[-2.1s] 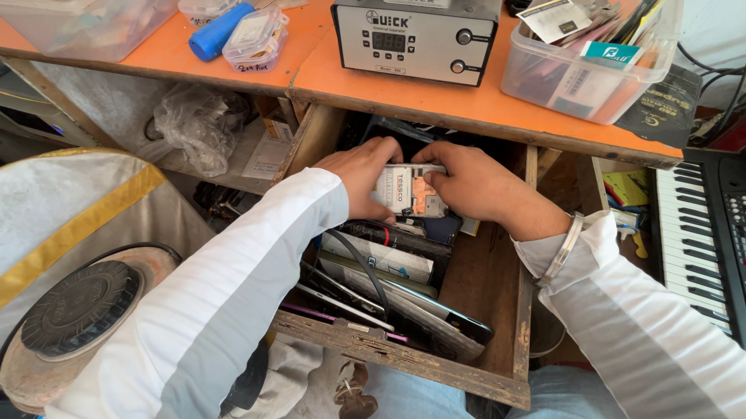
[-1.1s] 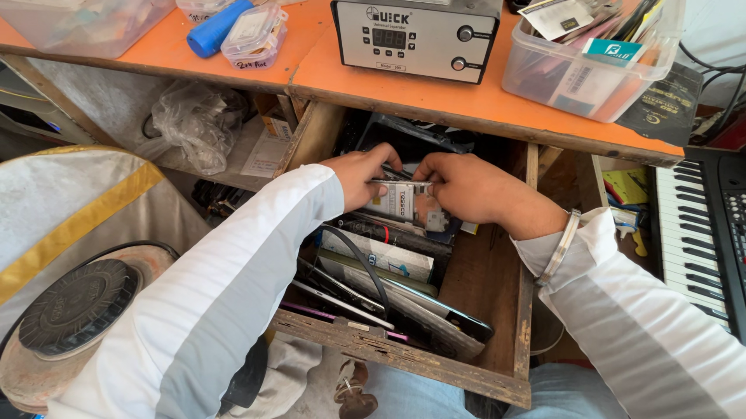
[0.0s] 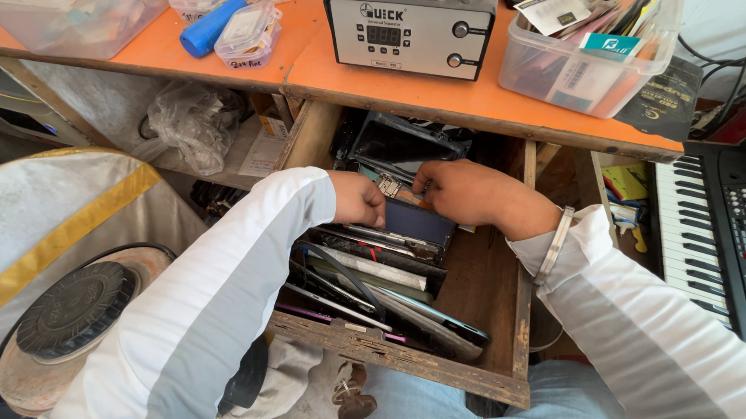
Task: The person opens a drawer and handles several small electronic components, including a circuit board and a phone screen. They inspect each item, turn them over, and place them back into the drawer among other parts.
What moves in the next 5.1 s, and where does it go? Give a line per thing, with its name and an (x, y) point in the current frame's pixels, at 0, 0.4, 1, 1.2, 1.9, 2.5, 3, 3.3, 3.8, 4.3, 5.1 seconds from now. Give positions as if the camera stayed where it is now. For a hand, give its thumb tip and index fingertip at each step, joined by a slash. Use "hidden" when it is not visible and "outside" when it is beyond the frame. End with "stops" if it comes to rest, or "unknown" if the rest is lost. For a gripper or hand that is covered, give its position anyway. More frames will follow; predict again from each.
dark blue phone body: (414, 221) (408, 221) (402, 235) (402, 235) hidden hidden hidden hidden hidden hidden hidden
phone frame with circuit board and copper strips: (402, 192) (397, 194) (406, 208) (402, 206) (396, 224) stops
black and clear plastic pouch with phone screen: (406, 148) (406, 148) (406, 148) (406, 148) (406, 148) (400, 159) (400, 157) (386, 172) (397, 183) (394, 181) (380, 154)
left hand: (383, 227)/(378, 228) (381, 224)/(365, 182) (379, 223)/(359, 214) (377, 223)/(362, 191) (382, 213)/(361, 211) (378, 219)/(361, 209) (381, 218)/(354, 209) (380, 219)/(353, 208) (382, 221)/(359, 208) (382, 221)/(361, 208) (383, 218)/(354, 211)
right hand: (429, 196)/(419, 189) (432, 202)/(410, 197) (438, 204)/(432, 190) (436, 209)/(426, 192) (427, 204)/(407, 200) (450, 168)/(431, 152) (444, 226)/(417, 199) (431, 220)/(411, 210) (424, 206)/(423, 157) (424, 220)/(421, 173) (417, 159)/(416, 152)

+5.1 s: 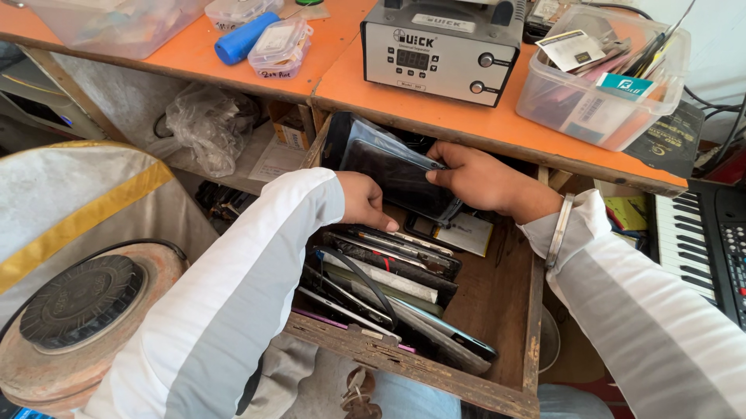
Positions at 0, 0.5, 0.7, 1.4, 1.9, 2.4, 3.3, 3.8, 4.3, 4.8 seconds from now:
black and clear plastic pouch with phone screen: (393, 169) (394, 174) (393, 177) (383, 173) (395, 146) (395, 124) (427, 75) stops
left hand: (393, 231)/(364, 222) (394, 222)/(362, 222) (393, 221)/(363, 221) (392, 225)/(363, 221) (391, 225)/(363, 219) (391, 227)/(363, 220) (390, 227)/(361, 220) (382, 225)/(364, 219) stops
right hand: (429, 177)/(428, 169) (426, 177)/(423, 170) (419, 187)/(417, 179) (418, 186)/(421, 176) (436, 143)/(448, 138) (456, 116)/(475, 111) (498, 86)/(514, 88) stops

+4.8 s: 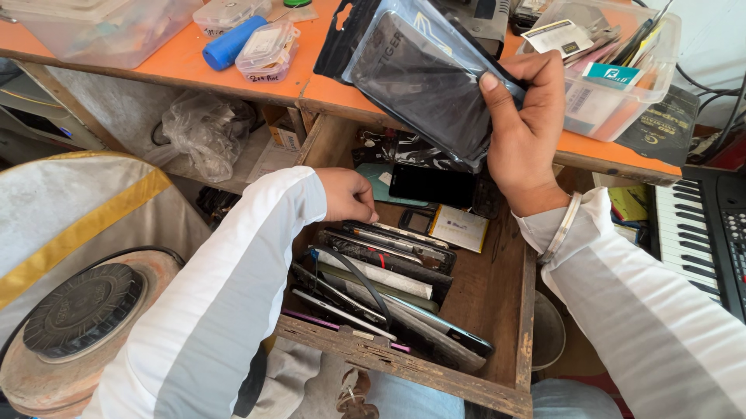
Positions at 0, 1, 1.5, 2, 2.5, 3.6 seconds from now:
black and clear plastic pouch with phone screen: (420, 73) (423, 71) (389, 143) (396, 196) (395, 205) (402, 240)
right hand: (488, 77)/(504, 84) (493, 75)/(510, 82) (443, 125)/(453, 121) (419, 193)/(415, 174) (406, 222)/(402, 197) (449, 219)/(431, 181)

